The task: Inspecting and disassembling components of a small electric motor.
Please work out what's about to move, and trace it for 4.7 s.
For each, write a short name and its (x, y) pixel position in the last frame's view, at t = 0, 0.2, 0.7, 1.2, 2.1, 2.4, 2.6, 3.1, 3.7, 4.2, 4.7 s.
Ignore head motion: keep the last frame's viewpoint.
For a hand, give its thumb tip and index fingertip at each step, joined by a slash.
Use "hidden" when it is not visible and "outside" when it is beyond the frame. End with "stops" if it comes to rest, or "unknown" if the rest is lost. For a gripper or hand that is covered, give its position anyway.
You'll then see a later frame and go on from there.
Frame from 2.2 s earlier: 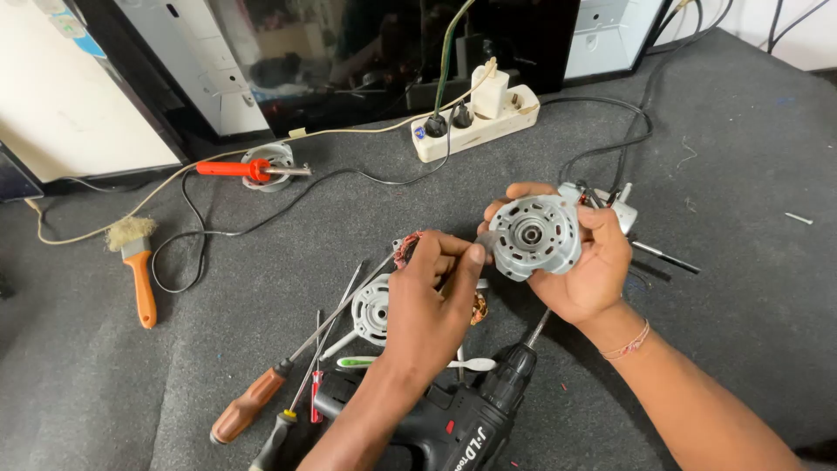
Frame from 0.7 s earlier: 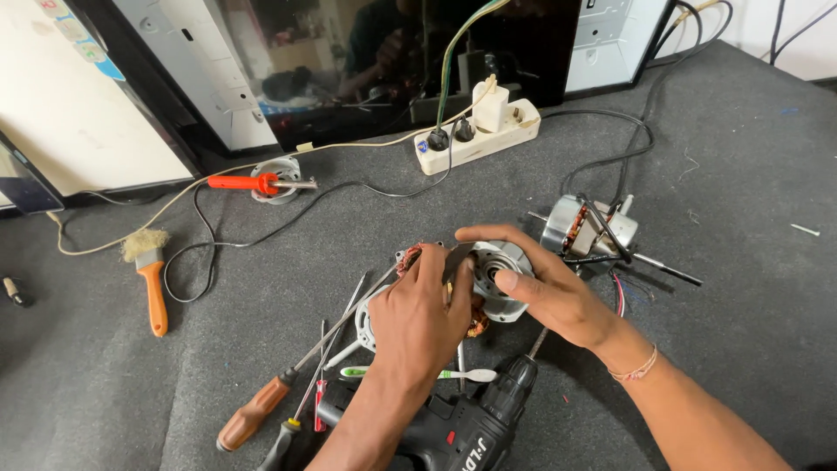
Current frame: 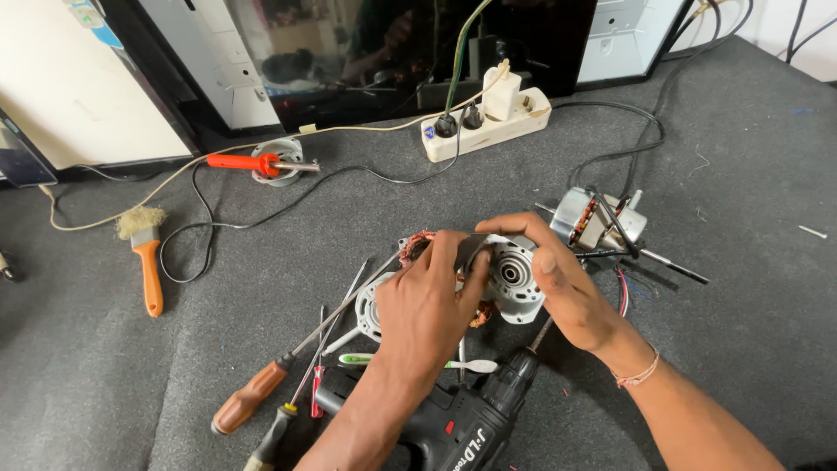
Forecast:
silver motor end cap with bearing: (510, 276) (511, 270) (534, 245) (527, 251) (523, 250) stops
small dark piece of sandpaper: (468, 249) (456, 249) (496, 244) (494, 247) (495, 248) hidden hidden hidden hidden hidden hidden
left hand: (481, 258)/(462, 249) (481, 267)/(452, 237) (485, 261)/(483, 249) (477, 276)/(486, 267) (471, 279)/(483, 258) (481, 282)/(483, 250) stops
right hand: (548, 249)/(483, 221) (550, 243)/(489, 227) (552, 238)/(511, 202) (539, 253)/(498, 209) (532, 249)/(500, 208) (530, 256)/(501, 212) stops

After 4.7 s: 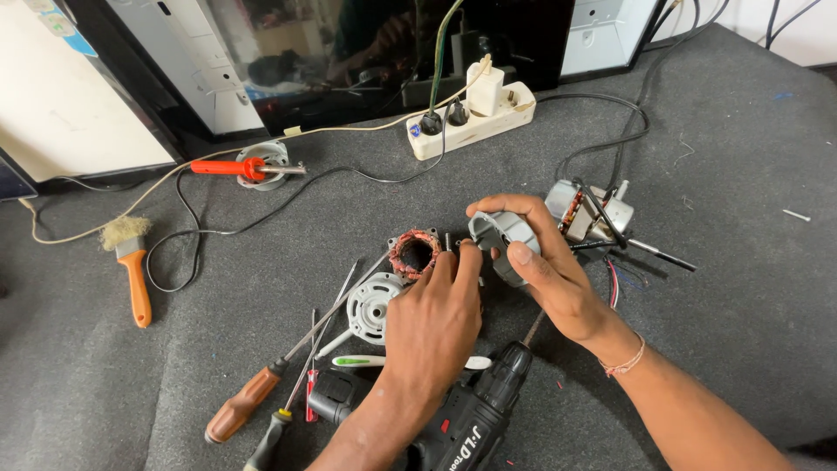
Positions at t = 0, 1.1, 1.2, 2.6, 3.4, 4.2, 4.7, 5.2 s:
silver motor end cap with bearing: (505, 242) (523, 232) (526, 229) (539, 213) (509, 228) (509, 230) stops
left hand: (465, 277)/(464, 247) (479, 258)/(477, 243) (486, 248)/(481, 234) (488, 244)/(484, 231) (480, 235)/(475, 239) (470, 253)/(482, 229) stops
right hand: (514, 250)/(485, 206) (545, 220)/(505, 184) (548, 211)/(507, 180) (566, 187)/(527, 164) (539, 209)/(500, 175) (528, 216)/(498, 177) (517, 225)/(492, 179) (518, 238)/(485, 185)

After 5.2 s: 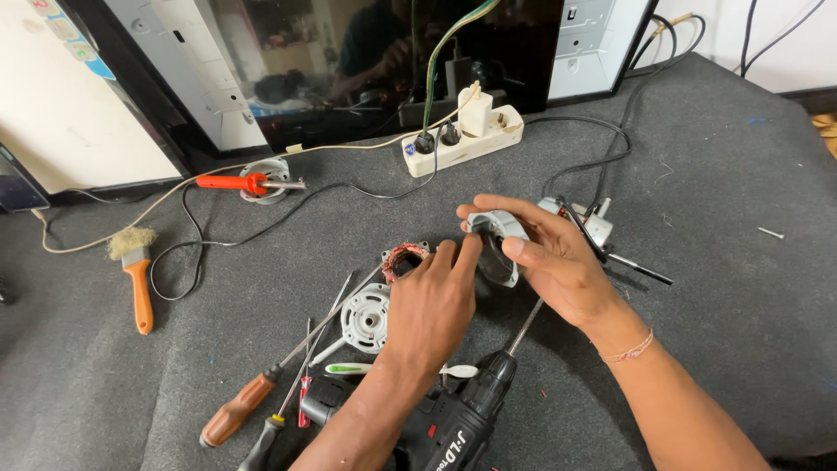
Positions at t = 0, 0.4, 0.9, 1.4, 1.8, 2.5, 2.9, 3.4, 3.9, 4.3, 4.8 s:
left hand: (457, 263)/(470, 240) (460, 264)/(471, 243) (461, 266)/(472, 244) (462, 270)/(473, 247) (461, 268)/(471, 243) (465, 268)/(473, 251) (470, 268)/(473, 255) (475, 253)/(466, 260) stops

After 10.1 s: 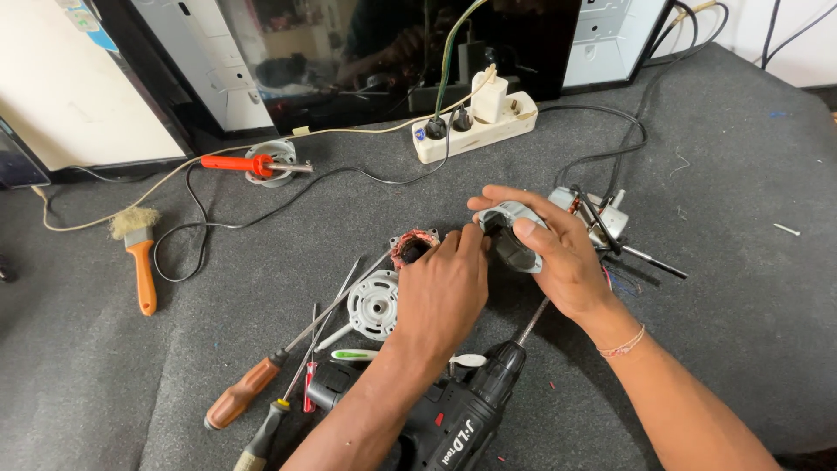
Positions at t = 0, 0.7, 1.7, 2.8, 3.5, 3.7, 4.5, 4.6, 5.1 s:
silver motor end cap with bearing: (511, 235) (511, 234) (511, 235) (511, 235) (514, 234) (517, 233) (530, 240) (533, 240) (539, 241)
small dark piece of sandpaper: (493, 228) (492, 226) (492, 227) (494, 227) (495, 226) (498, 227) (500, 233) (506, 234) (512, 239)
left hand: (480, 241)/(471, 249) (479, 240)/(469, 249) (480, 244)/(474, 250) (480, 247)/(473, 250) (479, 244)/(475, 249) (489, 248)/(479, 255) (496, 258)/(482, 257) (499, 260)/(485, 260) (510, 259)/(493, 259)
right hand: (515, 225)/(487, 190) (517, 224)/(486, 190) (519, 222)/(488, 188) (517, 222)/(489, 188) (520, 219)/(488, 189) (526, 215)/(490, 186) (552, 216)/(495, 196) (563, 212)/(495, 197) (568, 225)/(502, 198)

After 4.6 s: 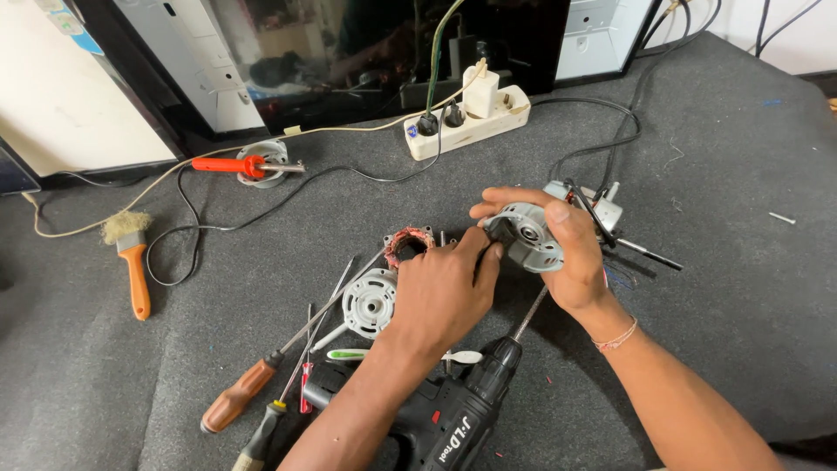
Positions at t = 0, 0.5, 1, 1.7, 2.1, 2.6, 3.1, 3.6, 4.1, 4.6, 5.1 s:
silver motor end cap with bearing: (526, 237) (531, 238) (531, 242) (527, 245) (528, 242) (532, 241) (534, 242) (538, 240) (537, 239) (543, 237) (544, 238)
small dark piece of sandpaper: (500, 232) (505, 236) (508, 241) (511, 243) (510, 242) (515, 246) stops
left hand: (493, 257)/(479, 257) (503, 256)/(487, 256) (505, 260)/(489, 262) (506, 261)/(491, 261) (505, 261)/(493, 262) (506, 264)/(489, 266) (501, 258)/(487, 265) (503, 259)/(491, 265) (506, 265)/(494, 270) (507, 264)/(492, 270) (507, 258)/(488, 266)
right hand: (555, 209)/(487, 194) (559, 221)/(494, 195) (559, 227)/(498, 202) (559, 230)/(501, 206) (561, 227)/(504, 203) (566, 228)/(508, 201) (566, 228)/(509, 202) (572, 224)/(514, 200) (572, 224)/(514, 200) (576, 224)/(515, 198) (583, 223)/(517, 195)

